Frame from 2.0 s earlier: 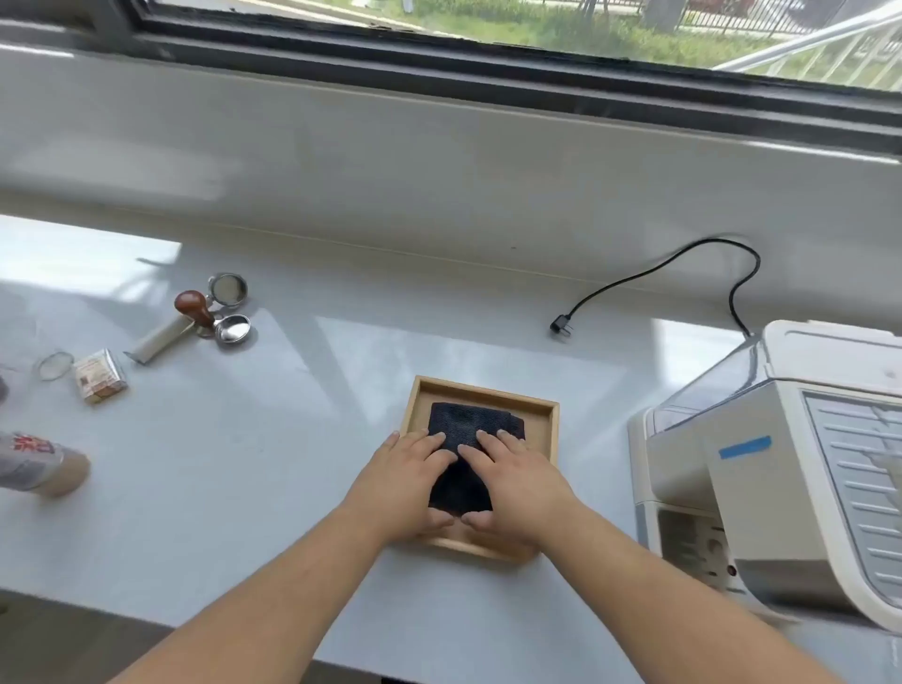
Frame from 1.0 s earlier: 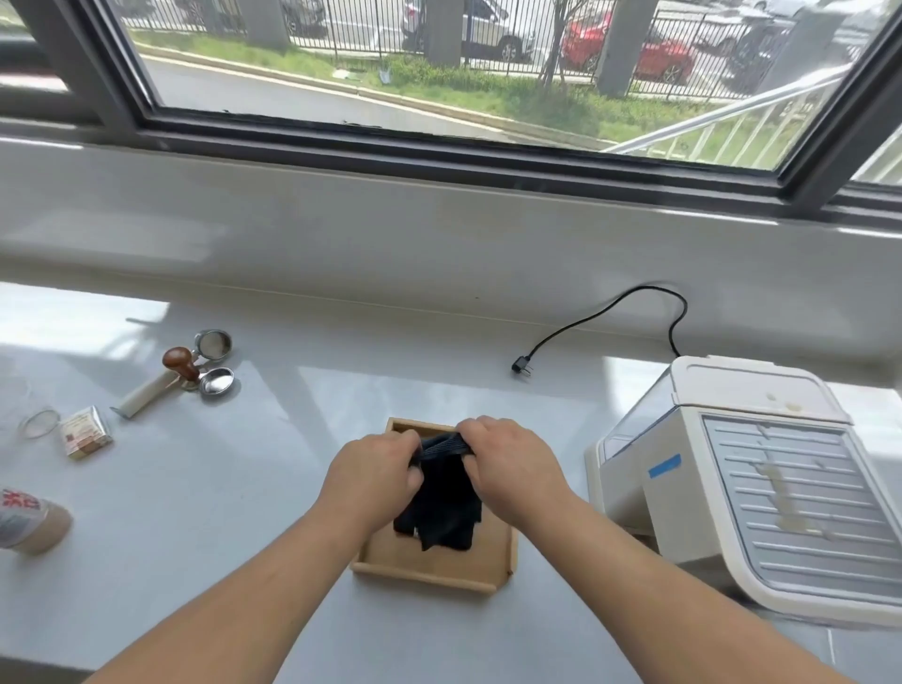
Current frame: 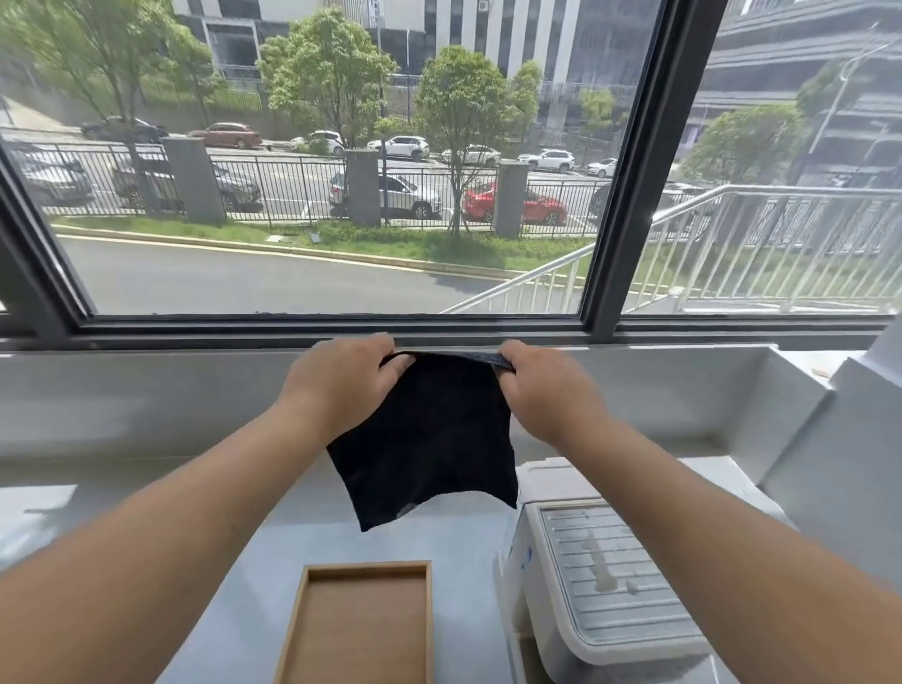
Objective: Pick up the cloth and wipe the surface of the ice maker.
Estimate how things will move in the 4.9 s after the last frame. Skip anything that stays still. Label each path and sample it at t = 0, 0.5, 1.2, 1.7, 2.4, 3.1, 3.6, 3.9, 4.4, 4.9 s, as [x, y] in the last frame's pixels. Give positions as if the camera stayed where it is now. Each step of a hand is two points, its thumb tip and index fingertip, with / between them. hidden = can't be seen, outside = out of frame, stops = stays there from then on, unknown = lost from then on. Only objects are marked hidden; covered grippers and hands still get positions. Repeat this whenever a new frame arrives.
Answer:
dark blue cloth: [430, 430] [560, 373] [609, 498] [556, 500] [557, 503] [600, 596] [625, 607] [605, 547] [576, 477] [582, 486]
left hand: [406, 353]/[380, 371] [536, 294]/[497, 315] [576, 464]/[548, 437] [550, 533]/[534, 469] [540, 518]/[528, 472] [582, 501]/[553, 464] [577, 497]/[559, 462] [571, 481]/[558, 461] [566, 483]/[555, 454] [558, 475]/[559, 464]
right hand: [510, 369]/[510, 379] [653, 303]/[649, 319] [646, 421]/[648, 429] [568, 485]/[570, 467] [570, 508]/[553, 494] [612, 619]/[589, 566] [653, 619]/[624, 575] [634, 545]/[611, 515] [585, 471]/[562, 451] [579, 511]/[567, 522]

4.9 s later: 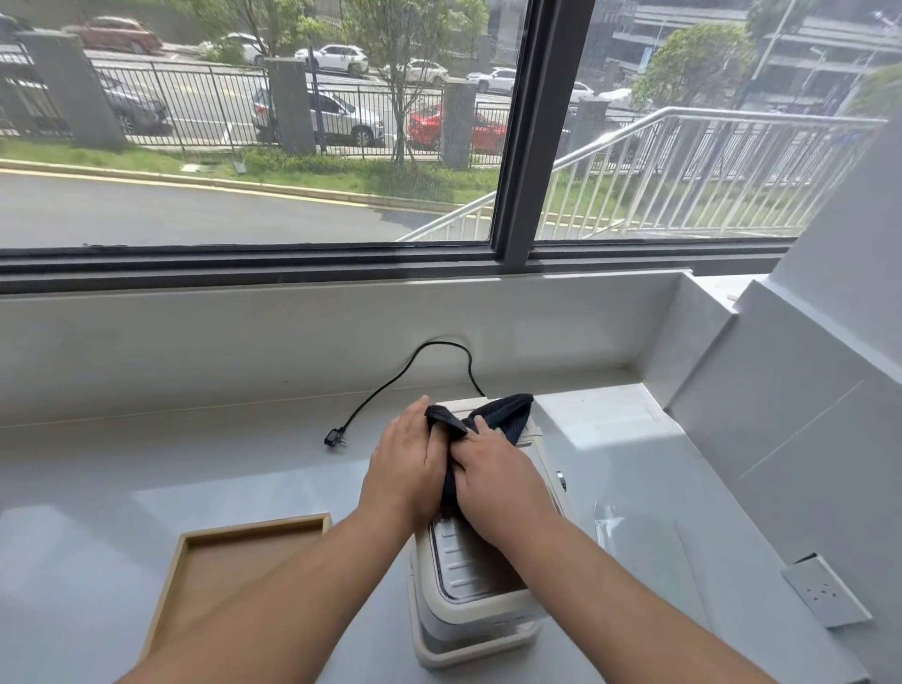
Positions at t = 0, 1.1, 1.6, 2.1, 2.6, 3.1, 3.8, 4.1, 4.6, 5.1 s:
dark blue cloth: [468, 430] [498, 549] [517, 536] [511, 463] [512, 387] [556, 434] [580, 524] [591, 572] [472, 615] [400, 592]
left hand: [436, 420]/[445, 407] [483, 472]/[448, 415] [474, 452]/[448, 409] [491, 461]/[475, 421] [514, 479]/[485, 421] [518, 479]/[484, 420] [515, 481]/[482, 422] [513, 479]/[481, 423] [486, 481]/[476, 452] [424, 508]/[401, 511]
right hand: [461, 457]/[451, 469] [508, 566]/[487, 541] [548, 542]/[524, 495] [541, 459]/[520, 424] [531, 393]/[513, 388] [554, 444]/[541, 452] [603, 532]/[592, 551] [605, 596]/[595, 585] [463, 657]/[485, 659] [396, 673]/[395, 652]

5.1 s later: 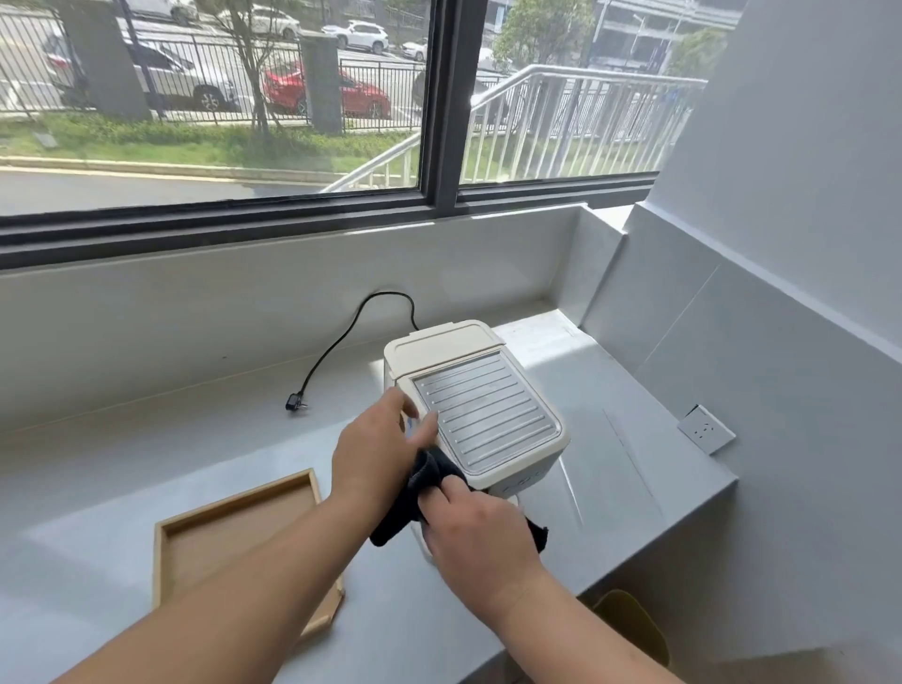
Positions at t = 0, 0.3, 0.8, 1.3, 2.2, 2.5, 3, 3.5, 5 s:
dark blue cloth: [426, 487] [385, 439] [393, 422] [391, 414] [384, 455] [392, 483] [414, 529] [440, 551] [542, 473]
left hand: [433, 413]/[411, 423] [379, 417]/[392, 446] [400, 385]/[395, 383] [384, 382]/[375, 382] [376, 438]/[379, 423] [374, 472]/[379, 465] [403, 511]/[388, 519] [441, 565]/[437, 560] [625, 483]/[611, 462]
right hand: [438, 548]/[436, 529] [398, 461]/[390, 445] [408, 412]/[385, 387] [448, 421]/[435, 391] [455, 424]/[438, 396] [455, 425]/[437, 396] [455, 423]/[439, 394] [504, 448]/[490, 437] [551, 502]/[548, 507]

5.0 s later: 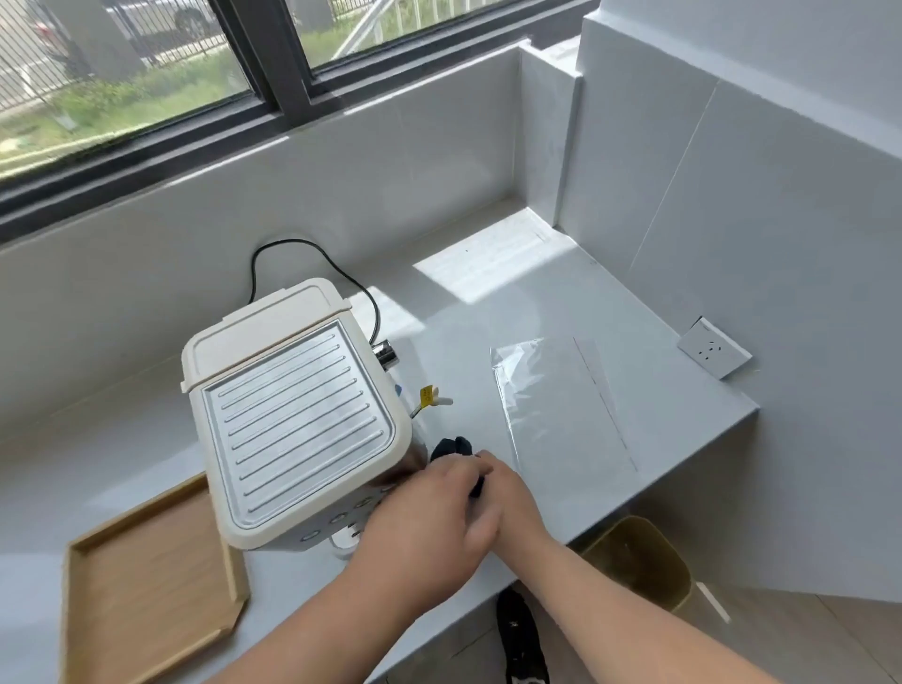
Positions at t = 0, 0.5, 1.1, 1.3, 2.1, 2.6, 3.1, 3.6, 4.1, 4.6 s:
dark blue cloth: [454, 451] [452, 415] [439, 437] [429, 420] [396, 358] [391, 317] [398, 301] [345, 337] [345, 335] [357, 343]
left hand: [498, 494]/[494, 457] [480, 439]/[471, 438] [355, 353]/[312, 317] [353, 356]/[310, 319] [358, 353]/[311, 316] [356, 351]/[309, 314] [352, 353]/[309, 318] [282, 384]/[287, 350] [180, 399]/[197, 345] [168, 366]/[205, 355]
right hand: [462, 487]/[461, 492] [467, 435]/[467, 440] [447, 423]/[442, 415] [436, 410]/[429, 406] [388, 345]/[376, 339] [373, 320]/[354, 300] [370, 316]/[339, 299] [275, 354]/[244, 346] [251, 394]/[239, 383] [180, 465]/[217, 422]

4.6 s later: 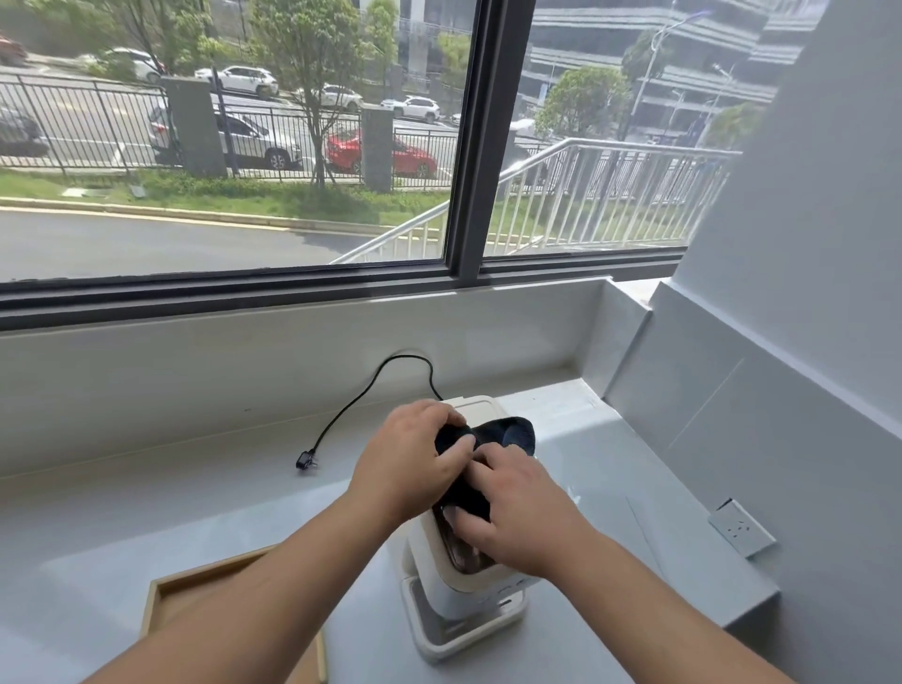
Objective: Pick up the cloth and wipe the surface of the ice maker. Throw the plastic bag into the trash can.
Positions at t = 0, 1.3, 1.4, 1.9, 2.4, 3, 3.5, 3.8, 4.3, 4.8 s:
dark blue cloth: [482, 451] [413, 460] stops
clear plastic bag: [603, 519] [603, 519] [603, 519] [603, 519] [603, 519] [603, 519] [617, 546] [626, 536] [666, 505] [709, 470]
left hand: [465, 433]/[463, 432] [648, 466]/[634, 431] [655, 468]/[641, 434] [670, 498]/[656, 468] [650, 550]/[636, 522] [624, 584]/[604, 548] [612, 558]/[605, 559] [624, 542]/[615, 546] [666, 501]/[655, 506] [709, 457]/[696, 462]
right hand: [450, 506]/[454, 482] [662, 477]/[653, 441] [670, 479]/[659, 444] [680, 505]/[673, 473] [659, 556]/[654, 525] [637, 583]/[633, 548] [638, 588]/[634, 553] [643, 584]/[636, 538] [676, 570]/[679, 500] [731, 501]/[724, 470]

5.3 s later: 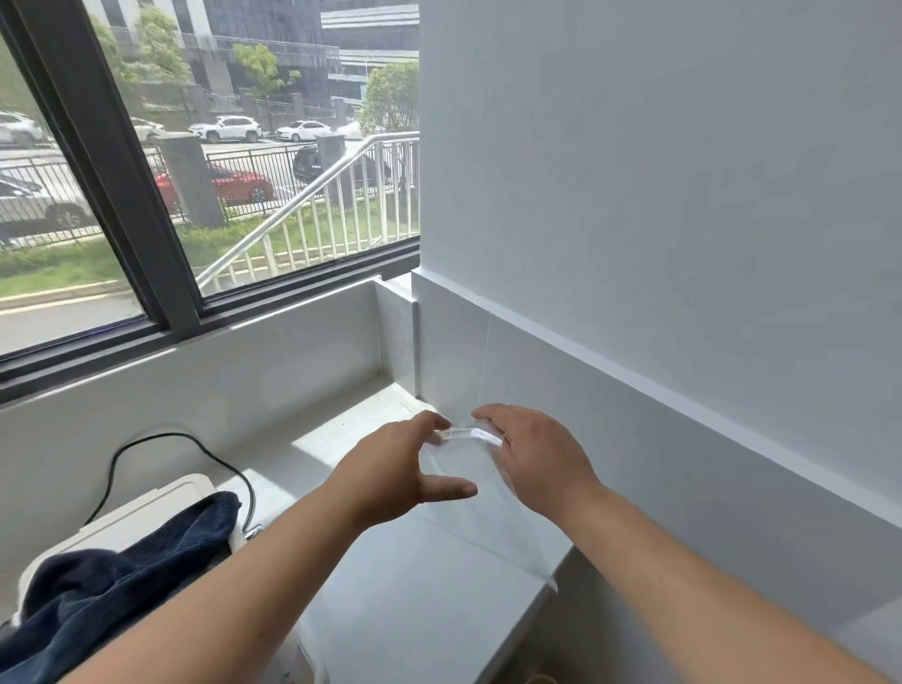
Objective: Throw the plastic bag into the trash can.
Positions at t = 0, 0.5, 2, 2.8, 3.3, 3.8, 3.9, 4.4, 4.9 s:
clear plastic bag: [482, 494] [484, 479] [624, 525] [595, 640] [580, 642] [569, 647] [570, 652] [560, 683] outside
left hand: [475, 486]/[448, 432] [432, 449]/[421, 458] [530, 528]/[561, 515] [589, 564]/[606, 556] [567, 607]/[566, 569] [553, 638]/[540, 580] [548, 640]/[536, 585] [539, 636]/[531, 584] [539, 641]/[529, 584]
right hand: [494, 428]/[475, 415] [513, 440]/[513, 447] [668, 573]/[656, 554] [623, 632]/[616, 620] [609, 661]/[599, 639] outside/[600, 644] outside/[599, 649] outside outside

